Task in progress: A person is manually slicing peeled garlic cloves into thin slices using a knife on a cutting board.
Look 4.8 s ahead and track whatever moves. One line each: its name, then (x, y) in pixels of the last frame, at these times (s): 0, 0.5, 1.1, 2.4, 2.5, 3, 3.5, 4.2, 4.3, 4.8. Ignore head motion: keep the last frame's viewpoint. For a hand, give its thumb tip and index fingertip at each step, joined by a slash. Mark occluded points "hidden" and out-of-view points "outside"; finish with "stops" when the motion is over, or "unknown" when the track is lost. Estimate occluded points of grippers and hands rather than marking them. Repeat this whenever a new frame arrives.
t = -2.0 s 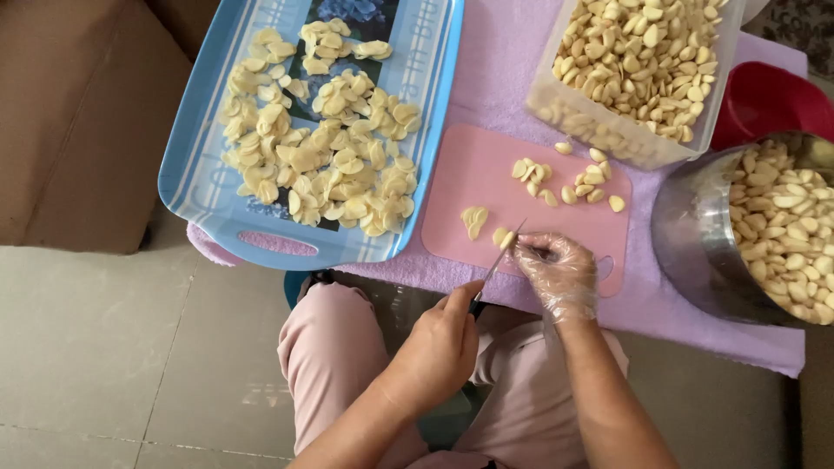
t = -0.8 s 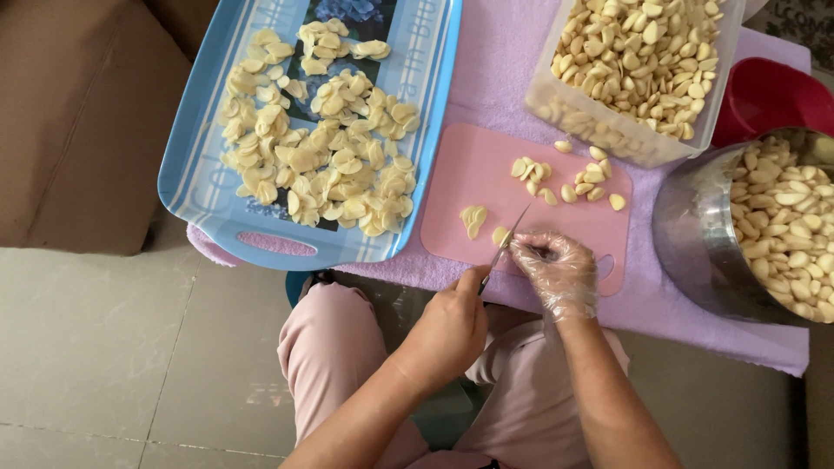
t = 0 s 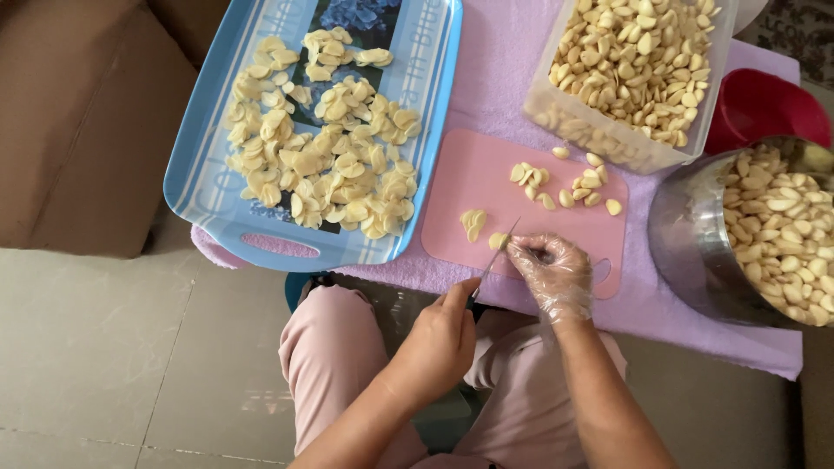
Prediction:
left hand: (464, 320)/(475, 284) (464, 324)/(476, 287) (467, 317)/(481, 281) (461, 311)/(473, 279) (462, 311)/(473, 276) (463, 323)/(475, 284) (467, 326)/(475, 284) (469, 316)/(482, 281) (470, 315)/(482, 279) (478, 306)/(491, 274)

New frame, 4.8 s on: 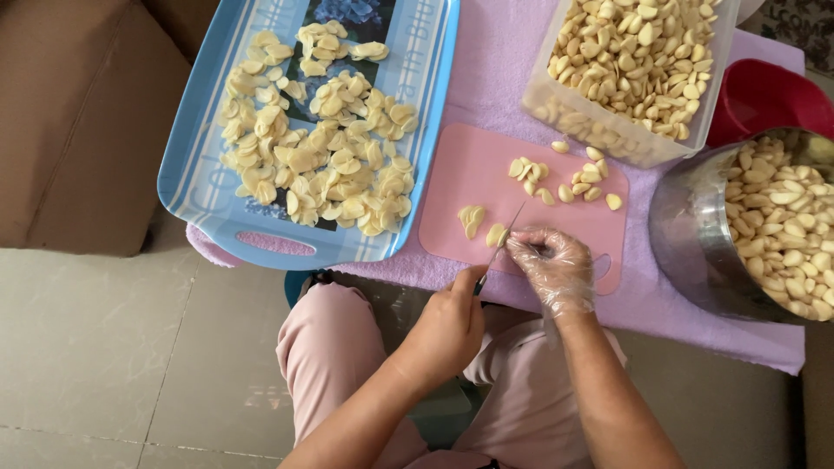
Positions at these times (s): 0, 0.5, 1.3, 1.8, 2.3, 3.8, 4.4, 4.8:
left hand: (476, 304)/(489, 272) (468, 318)/(476, 281) (464, 325)/(472, 286) (465, 325)/(471, 286) (467, 314)/(474, 277) (461, 326)/(471, 288) (470, 314)/(476, 276) (464, 323)/(471, 285)

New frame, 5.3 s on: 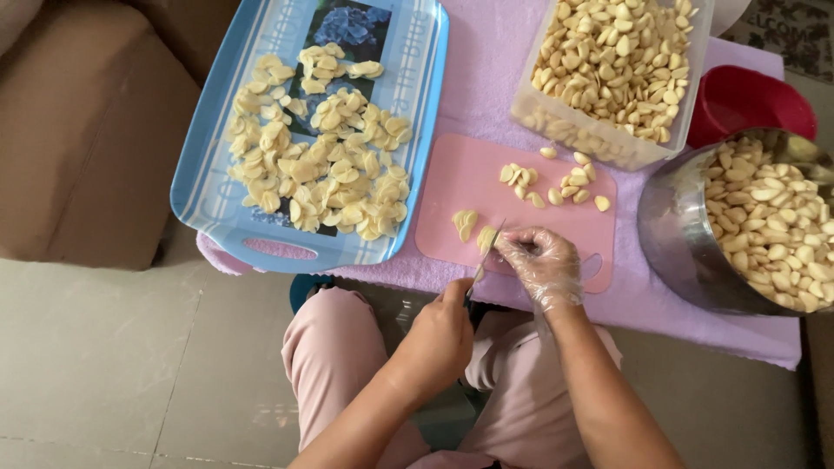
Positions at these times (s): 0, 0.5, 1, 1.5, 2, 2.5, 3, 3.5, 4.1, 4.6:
small kitchen knife: (481, 266) (472, 269) (461, 296) (445, 278) (460, 271) (400, 258) (452, 243) (499, 228) (511, 270) (484, 274)
peeled garlic clove: (495, 241) (515, 245) (515, 245) (515, 245) (515, 245) (515, 245) (515, 245) hidden hidden hidden
small pile of garlic slices: (464, 223) (464, 223) (464, 223) (464, 223) (469, 226) (399, 185) hidden hidden hidden hidden
left hand: (461, 320)/(469, 285) (448, 309)/(464, 282) (428, 350)/(445, 312) (421, 331)/(435, 297) (440, 305)/(452, 276) (381, 316)/(390, 275) (434, 338)/(446, 299) (467, 251)/(492, 233) (468, 315)/(490, 282) (456, 329)/(470, 290)
right hand: (502, 247)/(508, 242) (529, 241)/(541, 237) (485, 287)/(498, 269) (491, 253)/(496, 245) (477, 240)/(473, 222) (414, 191)/(412, 173) (550, 192)/(550, 167) (615, 202)/(608, 180) (602, 210)/(602, 192) (547, 268)/(548, 241)

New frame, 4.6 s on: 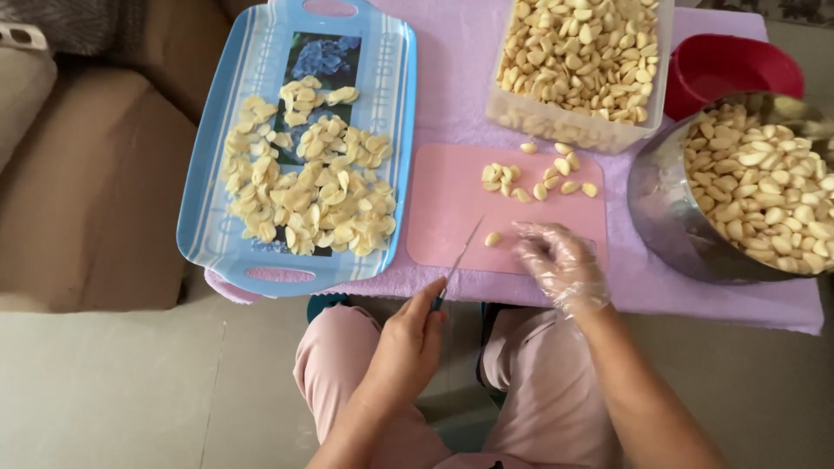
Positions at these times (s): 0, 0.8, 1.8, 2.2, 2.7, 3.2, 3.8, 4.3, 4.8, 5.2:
small kitchen knife: (455, 266) (460, 279) (471, 286) (472, 285) (473, 284) (475, 282) (473, 278) (468, 275) stops
left hand: (434, 322)/(444, 283) (442, 330)/(451, 295) (455, 341)/(459, 303) (456, 342)/(458, 304) (455, 343)/(456, 304) (457, 343)/(458, 300) (458, 335)/(462, 295) (450, 333)/(457, 295) (457, 331)/(456, 292) (459, 326)/(460, 288)
right hand: (521, 253)/(518, 227) (491, 247)/(497, 238) (498, 260)/(502, 246) (502, 263)/(501, 247) (502, 262)/(502, 245) (502, 262)/(501, 246) (496, 260)/(499, 248) (494, 260)/(498, 253) stops

